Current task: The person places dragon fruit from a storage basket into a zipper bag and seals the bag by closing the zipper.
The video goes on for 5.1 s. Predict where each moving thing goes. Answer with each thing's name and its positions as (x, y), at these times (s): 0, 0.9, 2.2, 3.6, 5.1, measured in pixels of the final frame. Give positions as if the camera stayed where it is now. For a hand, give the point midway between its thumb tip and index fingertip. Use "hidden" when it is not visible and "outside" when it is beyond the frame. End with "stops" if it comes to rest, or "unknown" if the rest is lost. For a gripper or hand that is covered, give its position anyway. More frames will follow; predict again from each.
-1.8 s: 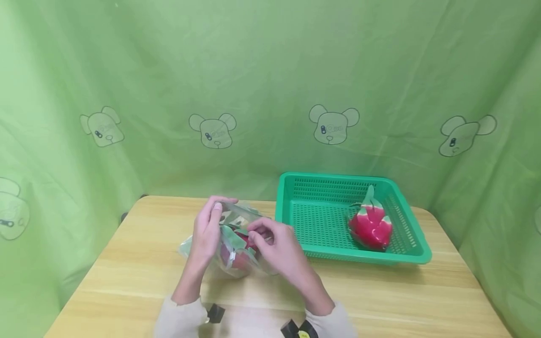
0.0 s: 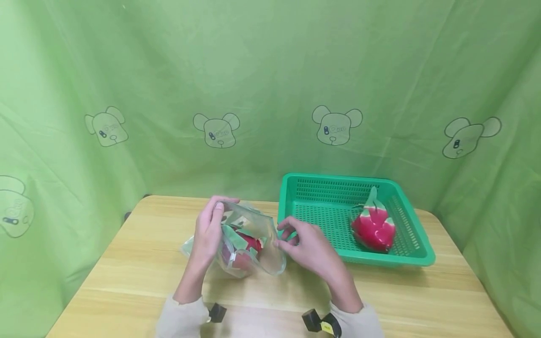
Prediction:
left hand: (243, 201) (243, 202) (236, 204) (231, 195) unknown
right hand: (289, 236) (294, 246) (285, 234) (291, 207) unknown

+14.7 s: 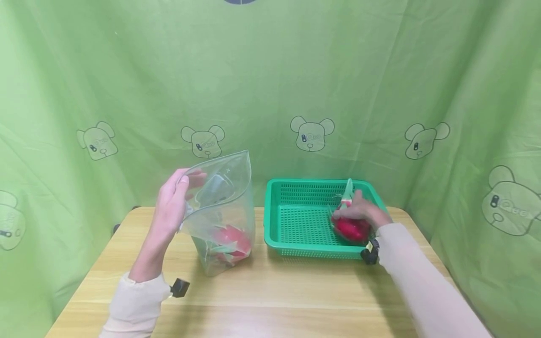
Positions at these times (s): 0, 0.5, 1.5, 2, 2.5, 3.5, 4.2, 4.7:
red dragon fruit: (351, 223) (346, 208) (342, 198) (342, 195) (337, 193) (329, 189) (323, 192) (319, 195)
right hand: (355, 205) (355, 192) (361, 180) (365, 177) (361, 174) (362, 169) (353, 175) (346, 185)

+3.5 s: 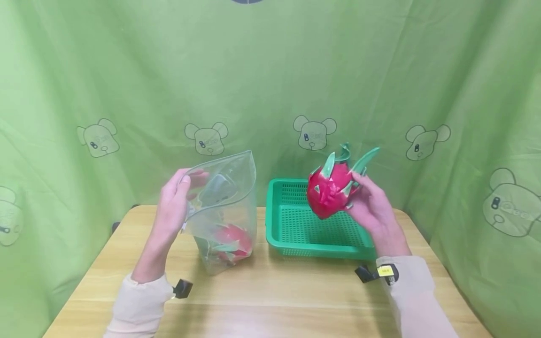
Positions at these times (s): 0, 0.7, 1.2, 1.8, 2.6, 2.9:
red dragon fruit: (330, 189) (323, 191) (319, 194) (316, 197) (304, 193) hidden
right hand: (363, 169) (354, 175) (346, 184) (344, 175) (334, 168) unknown

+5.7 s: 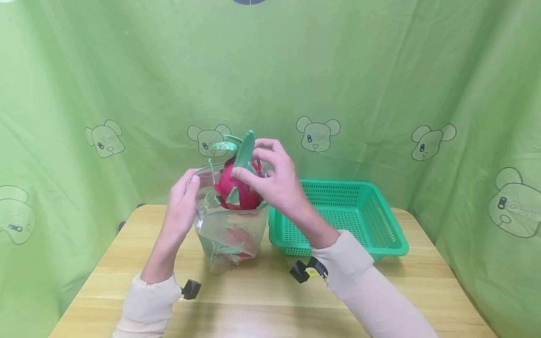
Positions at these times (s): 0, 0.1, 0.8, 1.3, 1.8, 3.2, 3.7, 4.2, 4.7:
red dragon fruit: (239, 183) (240, 187) (244, 197) (243, 203) (241, 204) (234, 209) stops
right hand: (249, 168) (251, 171) (253, 178) (253, 178) (250, 183) (249, 187) (259, 181) (255, 186) (258, 183)

